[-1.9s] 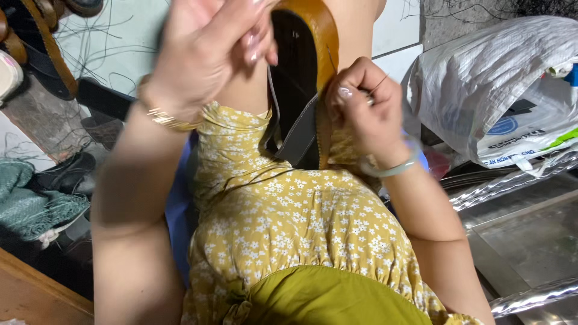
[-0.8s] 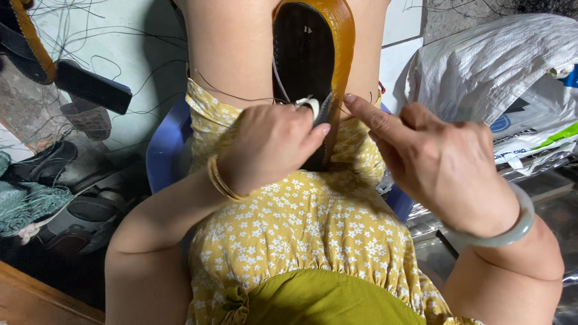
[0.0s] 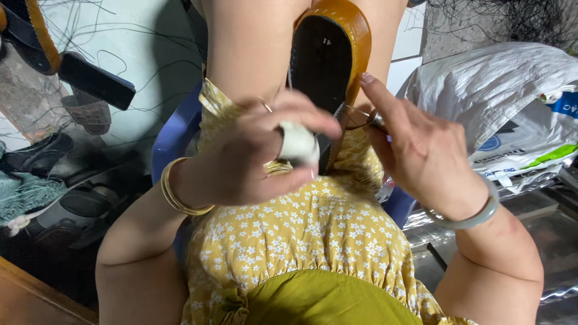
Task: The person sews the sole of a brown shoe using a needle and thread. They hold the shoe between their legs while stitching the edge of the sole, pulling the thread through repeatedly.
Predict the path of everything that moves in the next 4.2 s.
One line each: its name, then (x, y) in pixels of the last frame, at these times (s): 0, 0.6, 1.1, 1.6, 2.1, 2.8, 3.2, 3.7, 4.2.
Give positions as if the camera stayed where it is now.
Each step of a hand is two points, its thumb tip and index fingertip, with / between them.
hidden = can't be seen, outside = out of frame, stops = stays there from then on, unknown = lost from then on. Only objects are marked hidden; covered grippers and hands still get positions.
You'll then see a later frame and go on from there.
brown-soled black sandal: (327, 77) (327, 77) (334, 93) (338, 100) (338, 100) (338, 100) (338, 100) (323, 79) (324, 79)
wooden-handled stitching awl: (377, 119) (390, 131) (429, 176) (383, 118) (408, 89) (365, 125) (412, 83) (387, 119) (396, 121)
dark sewing thread: (269, 108) (329, 108) (366, 124) (313, 101) (304, 96) (332, 121) (307, 90) (281, 62) (281, 62)
left hand: (316, 156)/(306, 144) (320, 115)/(317, 100) (334, 115)/(317, 108) (291, 95)/(276, 84) (187, 42)/(171, 40) (294, 59)/(291, 39) (264, 15)/(259, 43) (334, 128)/(292, 129) (335, 124)/(310, 126)
right hand: (372, 133)/(371, 86) (398, 141)/(377, 94) (425, 184)/(406, 184) (353, 132)/(353, 125) (398, 87)/(407, 97) (376, 85)/(372, 99) (390, 74)/(394, 80) (384, 128)/(359, 95) (390, 128)/(354, 93)

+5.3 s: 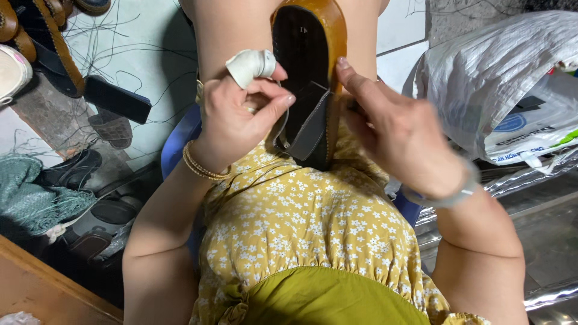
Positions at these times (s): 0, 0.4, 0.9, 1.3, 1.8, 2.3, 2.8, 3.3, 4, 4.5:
brown-soled black sandal: (309, 81) (309, 81) (309, 81) (309, 81) (309, 81) (309, 81) (309, 81) (309, 81) (307, 73) (306, 68)
wooden-handled stitching awl: (357, 107) (374, 166) (378, 113) (377, 119) (380, 68) (366, 91) (351, 112) (412, 72) (372, 106) (360, 96)
dark sewing thread: (312, 84) (334, 96) (331, 103) (328, 92) (297, 66) (324, 94) (316, 108) (279, 69) (360, 76) (360, 76)
left hand: (294, 100)/(282, 88) (293, 83)/(287, 76) (313, 95)/(308, 82) (308, 83)/(301, 76) outside/(189, 2) (285, 101)/(283, 89) (244, 49)/(243, 76) (148, 34)/(126, 10) (325, 125)/(286, 128) (329, 116)/(307, 121)
right hand: (358, 119)/(346, 75) (374, 168)/(361, 168) (354, 128)/(356, 130) (353, 110)/(346, 111) (355, 66)/(357, 79) (361, 57)/(363, 70) (349, 89)/(354, 100) (400, 90)/(389, 67) (376, 119)/(343, 87) (353, 107)/(331, 87)

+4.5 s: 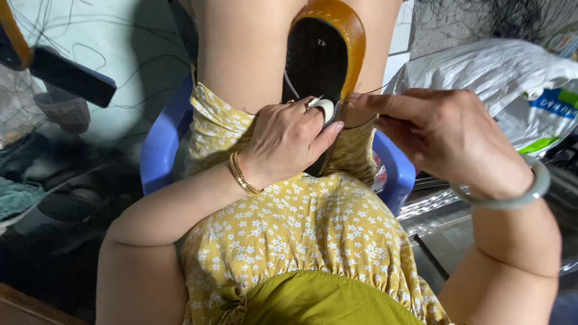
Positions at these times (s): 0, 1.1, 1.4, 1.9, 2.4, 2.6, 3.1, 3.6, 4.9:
brown-soled black sandal: (323, 77) (331, 88) (331, 88) (332, 88) (328, 90) (328, 90) (325, 89) (323, 92) (320, 90)
wooden-handled stitching awl: (384, 116) (370, 115) (386, 132) (419, 166) (434, 141) (423, 143) (417, 143) (387, 110) (406, 114)
dark sewing thread: (379, 88) (337, 103) (363, 104) (368, 105) (364, 108) (363, 107) (357, 109) (341, 103) (352, 92)
left hand: (342, 128)/(317, 130) (325, 118)/(330, 90) (327, 112)/(324, 102) (337, 106)/(332, 95) (312, 98)/(314, 81) (325, 99)/(319, 93) (328, 108)/(322, 97) (320, 108)/(311, 95) (314, 138)/(322, 108)
right hand: (375, 125)/(354, 102) (375, 124)/(359, 88) (417, 118)/(383, 83) (399, 180)/(397, 174) (410, 149)/(411, 153) (398, 151)/(400, 150) (392, 150)/(390, 147) (363, 108)/(368, 116) (372, 110)/(383, 76)

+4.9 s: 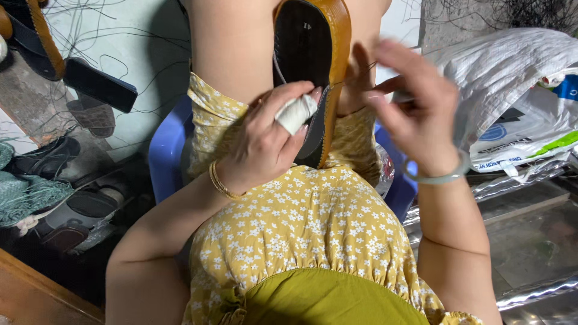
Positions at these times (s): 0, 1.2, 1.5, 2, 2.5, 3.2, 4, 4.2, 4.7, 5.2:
brown-soled black sandal: (312, 77) (342, 68) (342, 65) (342, 70) (348, 70) (344, 70) (348, 73) (340, 74) (343, 62) (347, 67)
wooden-handled stitching awl: (402, 97) (428, 80) (432, 73) (416, 97) (407, 117) (392, 95) (393, 121) (529, 59) (410, 127) (415, 125)
dark sewing thread: (348, 79) (391, 81) (391, 76) (384, 88) (397, 86) hidden hidden hidden hidden hidden
left hand: (309, 126)/(316, 95) (351, 135)/(371, 108) (345, 132)/(367, 110) (349, 137)/(369, 110) (353, 139)/(372, 112) (357, 135)/(369, 111) (324, 141)/(300, 157) (281, 135)/(262, 100) (165, 82)/(157, 80) (182, 87)/(180, 92)
right hand: (366, 95)/(376, 60) (407, 62)/(420, 92) (405, 64)/(406, 77) (398, 88)/(406, 105) (432, 89)/(426, 97) (406, 54)/(404, 71) (400, 72)/(418, 67) (565, 30)/(570, 14) (444, 82)/(441, 82) (446, 78)/(442, 88)

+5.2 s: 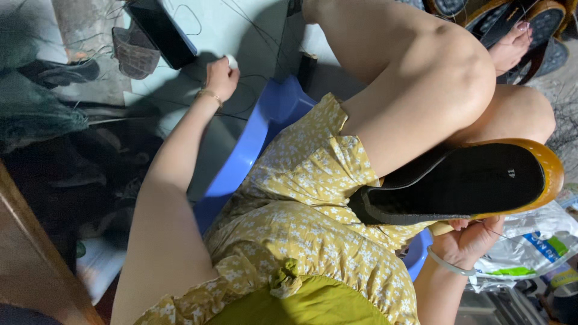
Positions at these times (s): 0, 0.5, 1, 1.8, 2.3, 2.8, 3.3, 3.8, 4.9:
brown-soled black sandal: (456, 183) (461, 187) (451, 183) (454, 174) (458, 181) (463, 177) (466, 180) (481, 237) (424, 178)
wooden-handled stitching awl: (447, 227) (456, 233) hidden hidden (456, 226) (461, 228) (466, 230) (475, 231) (420, 245)
black smartphone: (163, 33) (163, 33) (166, 34) (131, 50) stops
length of black thread: hidden hidden hidden (217, 30) (225, 13) (227, 7) (230, 1) hidden (343, 160)
left hand: (240, 70)/(235, 72) (241, 108)/(245, 103) (194, 35)/(143, 30) (216, 28)/(199, 29) outside/(192, 6) (200, 0)/(197, 5) outside/(186, 0) (427, 91)/(424, 77) (364, 218)/(351, 175)
right hand: (492, 206)/(485, 212) (510, 211)/(503, 191) (525, 211)/(507, 180) (526, 206)/(509, 177) (507, 205)/(496, 199) (515, 209)/(508, 183) (515, 219)/(499, 208) (478, 222)/(493, 191) (399, 232)/(395, 237)

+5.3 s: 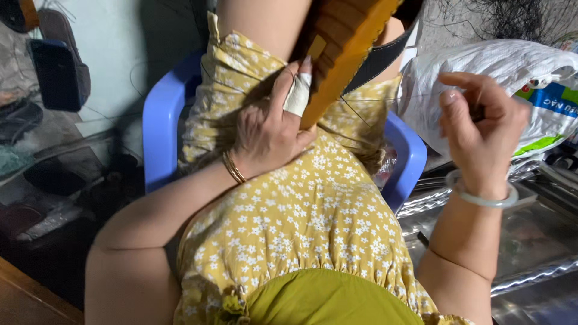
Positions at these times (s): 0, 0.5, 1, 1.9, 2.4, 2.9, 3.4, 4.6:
brown-soled black sandal: (352, 50) (341, 57) (341, 45) (342, 40) (342, 39) (337, 33) (335, 25) (347, 35)
wooden-handled stitching awl: (476, 112) (400, 111) (458, 87) (382, 93) (376, 98) (366, 86) (350, 81) (394, 87)
length of black thread: (257, 74) (252, 63) (249, 54) (255, 57) (255, 64) (263, 71) (274, 71) (265, 65)
left hand: (319, 124)/(305, 75) (329, 136)/(303, 69) (324, 122)/(294, 74) (320, 116)/(300, 56) (312, 115)/(297, 61) (321, 124)/(305, 82) (309, 116)/(309, 99) (62, 92)/(81, 95)
right hand: (442, 99)/(433, 97) (368, 105)/(381, 123) (443, 93)/(446, 74) (383, 118)/(361, 88) (378, 114)/(353, 85) (360, 98)/(346, 85) (344, 85)/(334, 75) (347, 142)/(341, 113)

